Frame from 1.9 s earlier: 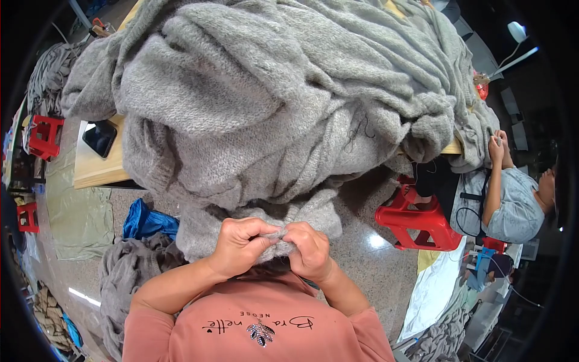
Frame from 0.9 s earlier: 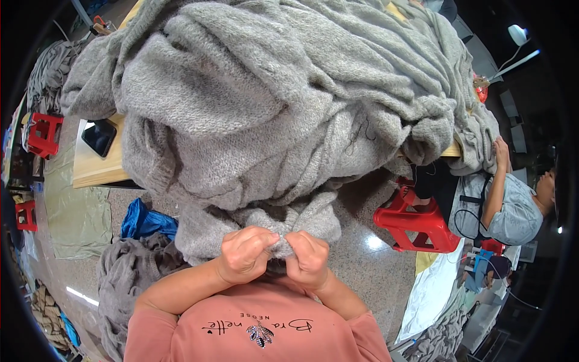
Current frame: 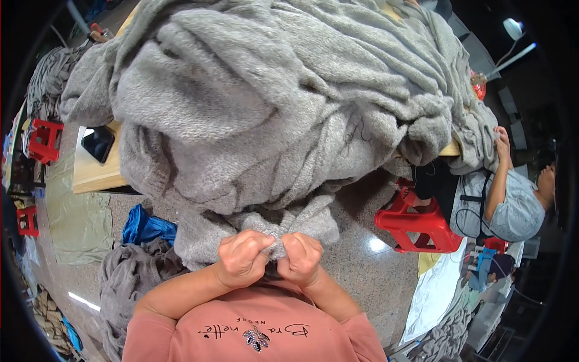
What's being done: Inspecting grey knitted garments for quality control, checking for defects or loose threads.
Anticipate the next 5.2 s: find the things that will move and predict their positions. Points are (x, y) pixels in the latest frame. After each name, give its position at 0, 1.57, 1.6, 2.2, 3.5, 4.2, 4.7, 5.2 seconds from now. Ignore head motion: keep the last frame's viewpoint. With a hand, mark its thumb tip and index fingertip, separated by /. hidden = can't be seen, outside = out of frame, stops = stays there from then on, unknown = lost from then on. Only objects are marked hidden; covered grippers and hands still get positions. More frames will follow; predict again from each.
grey knitted sweater: (261, 228) (280, 232) (281, 233) (279, 235) (273, 227) stops
left hand: (266, 244)/(270, 242) (276, 240)/(275, 240) (274, 236)/(272, 236) (258, 219)/(259, 217) (280, 243)/(284, 243) (272, 242)/(274, 238) (262, 244)/(271, 241) (264, 244)/(274, 242)
right hand: (286, 249)/(284, 239) (292, 241)/(300, 232) (297, 241)/(307, 231) (345, 253)/(346, 238) (293, 256)/(289, 249) (291, 241)/(284, 234) (290, 248)/(278, 237) (286, 253)/(279, 245)

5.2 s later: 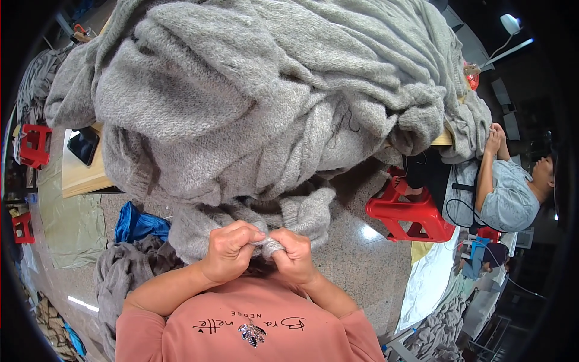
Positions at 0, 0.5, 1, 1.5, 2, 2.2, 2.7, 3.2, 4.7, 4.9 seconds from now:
grey knitted sweater: (256, 222) (256, 218) (260, 225) (257, 223) (262, 226) (263, 224) (265, 222) (266, 222) (299, 218) (292, 215)
left hand: (251, 240)/(260, 238) (252, 237)/(261, 235) (248, 231)/(248, 229) (263, 247)/(262, 244) (264, 235)/(262, 236) (254, 207)/(257, 207) (257, 214)/(258, 211) (286, 251)/(288, 251) (257, 240)/(265, 237) (255, 235)/(262, 233)
right hand: (273, 249)/(266, 240) (271, 236)/(268, 228) (317, 226)/(314, 214) (270, 238)/(271, 238) (286, 230)/(288, 229) (275, 257)/(300, 242) (304, 239)/(302, 230) (283, 292)/(279, 283) (277, 248)/(273, 243) (275, 245)/(275, 240)

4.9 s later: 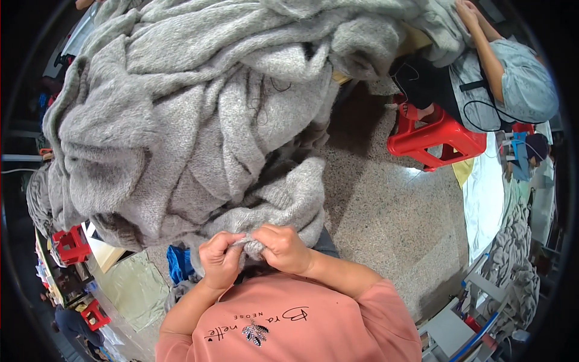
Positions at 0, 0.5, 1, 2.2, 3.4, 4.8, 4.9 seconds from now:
grey knitted sweater: (267, 208) (262, 207) (261, 208) (254, 227) outside hidden hidden
left hand: (239, 243)/(242, 239) (238, 231)/(240, 226) (238, 226)/(241, 224) (277, 257)/(276, 235) unknown
right hand: (262, 245)/(258, 241) (260, 237)/(257, 235) (263, 234)/(255, 225) (283, 244)/(287, 234) (272, 218)/(268, 210) stops

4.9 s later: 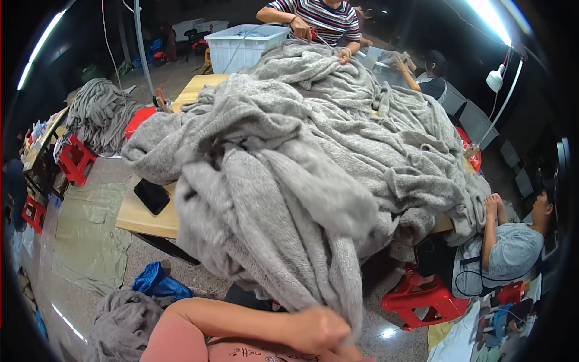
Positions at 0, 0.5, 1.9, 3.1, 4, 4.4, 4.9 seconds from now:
grey knitted sweater: (294, 240) (278, 231) (302, 328) (282, 298) (286, 306) (285, 305) (299, 301)
left hand: (331, 336)/(332, 331) (215, 173)/(213, 151) (321, 259)/(324, 261) (267, 180)/(270, 170) (261, 323)/(262, 318) (286, 340)/(289, 338) (258, 296)/(274, 287)
right hand: (299, 302)/(294, 298) (276, 323)/(274, 306) (280, 323)/(273, 312) (290, 304)/(291, 296) (328, 312)/(335, 303) (296, 312)/(300, 302) (276, 328)/(275, 325)

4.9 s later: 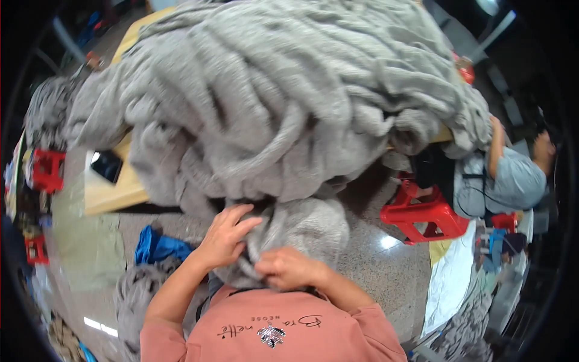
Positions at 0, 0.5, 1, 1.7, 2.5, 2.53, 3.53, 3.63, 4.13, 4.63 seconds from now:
grey knitted sweater: (289, 237) (304, 239) (303, 243) (275, 235) (294, 230) (295, 229) (278, 229) (280, 231) (277, 231) (281, 237)
left hand: (242, 240)/(257, 226) (233, 223)/(230, 214) (216, 196)/(222, 194) (123, 181)/(122, 184) (261, 256)/(260, 247) (258, 256)/(258, 246) (276, 256)/(275, 252) (277, 250)/(276, 245) (284, 251)/(281, 250) (255, 219)/(261, 213)
right hand: (270, 276)/(268, 272) (317, 261)/(323, 257) (334, 287)/(335, 260) (367, 222)/(371, 210) (277, 260)/(274, 249) (278, 259)/(275, 249) (282, 243)/(282, 237) (283, 240)/(283, 236) (283, 237)/(283, 233) (319, 249)/(318, 241)

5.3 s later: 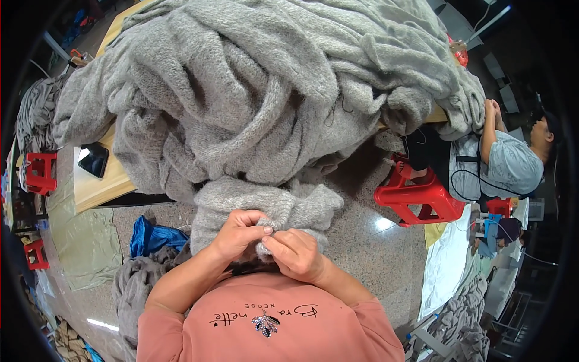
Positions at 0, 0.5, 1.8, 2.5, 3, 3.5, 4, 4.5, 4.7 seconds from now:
left hand: (270, 230)/(272, 230) (264, 229)/(269, 227) (249, 232)/(257, 225) (258, 228)/(257, 226) (258, 236)/(260, 233) (267, 235)/(268, 232) (240, 203)/(242, 204) (220, 204)/(225, 196) (244, 221)/(245, 219)
right hand: (276, 245)/(270, 239) (276, 248)/(273, 243) (270, 231)/(271, 229) (281, 234)/(276, 212) (273, 233)/(267, 228) (269, 229)/(269, 221) (290, 232)/(292, 224) (309, 230)/(303, 226) (319, 245)/(325, 235)

